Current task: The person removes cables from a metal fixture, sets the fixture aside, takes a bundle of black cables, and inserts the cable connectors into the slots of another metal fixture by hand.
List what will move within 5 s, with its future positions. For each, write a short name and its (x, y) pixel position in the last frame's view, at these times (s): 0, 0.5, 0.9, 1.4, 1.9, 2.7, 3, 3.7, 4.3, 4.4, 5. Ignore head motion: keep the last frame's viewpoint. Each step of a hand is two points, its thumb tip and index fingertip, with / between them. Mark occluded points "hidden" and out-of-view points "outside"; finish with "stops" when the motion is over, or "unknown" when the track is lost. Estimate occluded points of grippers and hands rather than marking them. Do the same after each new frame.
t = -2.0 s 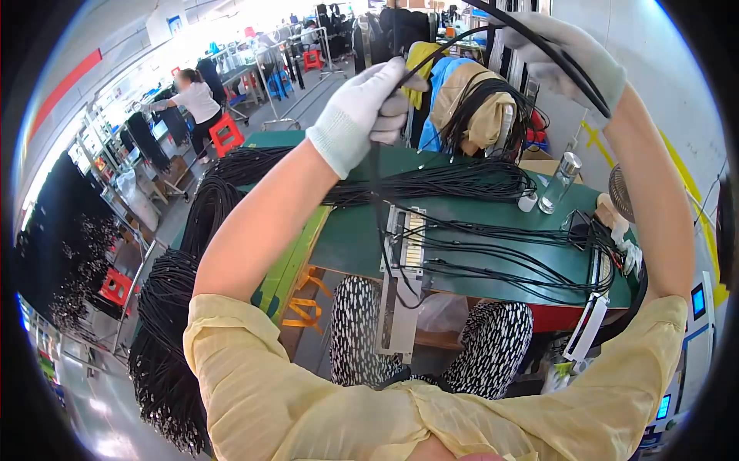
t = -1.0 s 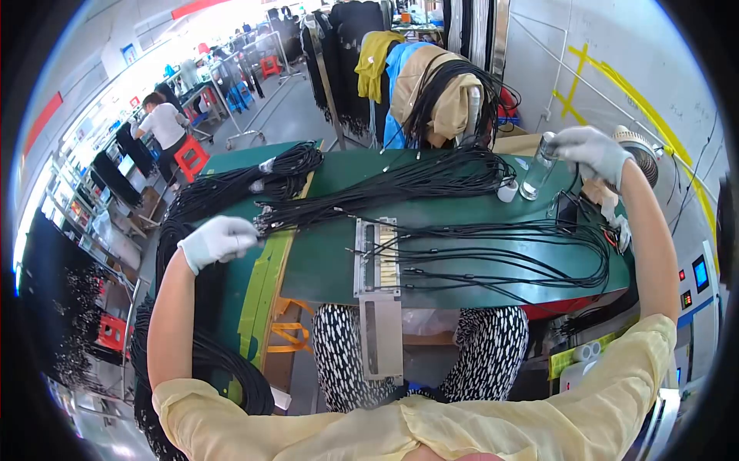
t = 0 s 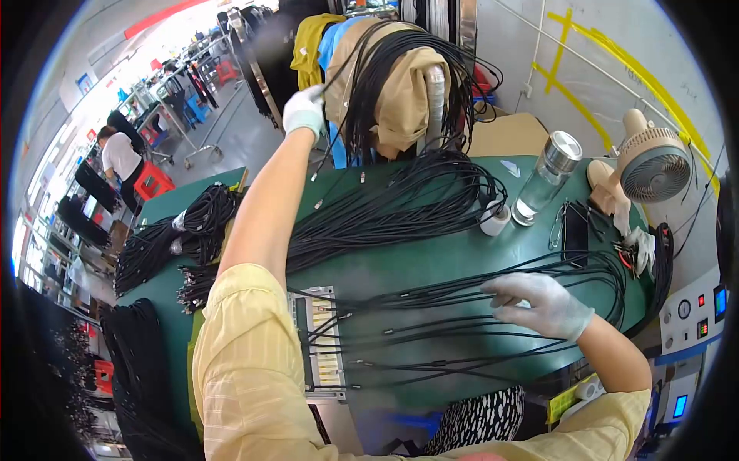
looped black cable with connectors: (491, 363) (454, 369) (422, 373) (451, 378) (404, 397) (384, 412) (381, 414) (361, 428) (348, 442) (349, 442) (330, 442)
left hand: (320, 96)/(323, 86) (338, 110)/(322, 92) (260, 330)/(260, 307) (280, 359)/(277, 350) (305, 383)/(299, 379) (298, 383)/(297, 381) (295, 383)/(296, 381) (308, 392)/(301, 384) (284, 377)/(282, 371) (281, 374)/(281, 369) (303, 391)/(303, 376)
right hand: (502, 316)/(489, 288) (489, 337)/(479, 314) (408, 369)/(401, 359) (351, 372)/(348, 364) (324, 383)/(321, 375) unknown

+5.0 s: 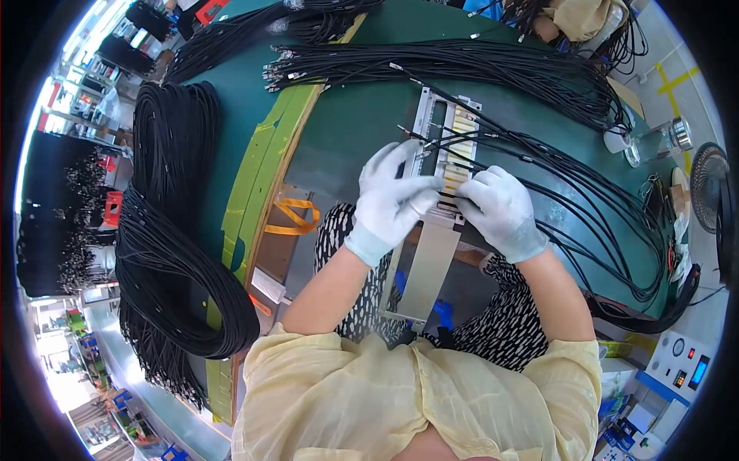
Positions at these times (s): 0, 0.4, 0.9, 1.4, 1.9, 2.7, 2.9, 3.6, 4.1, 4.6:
looped black cable with connectors: (554, 201) (562, 202) (548, 222) (556, 227) (557, 227) (562, 226) (573, 234) stops
looped black cable with connectors: hidden (557, 187) (557, 187) (557, 187) (557, 187) (557, 187) (578, 205) (589, 204) (570, 201) (572, 204)
left hand: (434, 197)/(434, 180) (441, 208)/(440, 192) (432, 192)/(429, 186) (420, 183)/(417, 179) (415, 178)/(413, 175) (450, 211)/(448, 188) (444, 199)/(449, 184) (448, 182)/(438, 174) (427, 174)/(425, 171) (436, 179)/(431, 174)
right hand: (462, 201)/(464, 195) (488, 170)/(492, 163) (452, 202)/(451, 185) (466, 197)/(463, 188) (471, 195)/(469, 186) (471, 184)/(473, 176) (489, 165)/(486, 156) (482, 184)/(482, 175) (468, 190)/(466, 177) (461, 191)/(456, 181)

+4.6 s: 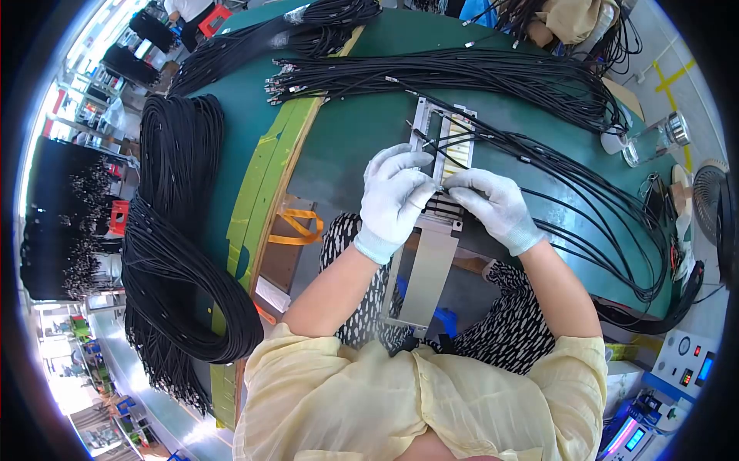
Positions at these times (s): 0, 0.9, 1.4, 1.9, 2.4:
left hand: (432, 187)/(427, 181) (446, 202)/(438, 191) (448, 205)/(440, 191) (425, 181)/(419, 173) (398, 174)/(398, 163)
right hand: (456, 197)/(452, 188) (457, 198)/(453, 197) (455, 203)/(451, 201) (463, 199)/(457, 193) (475, 188)/(477, 182)

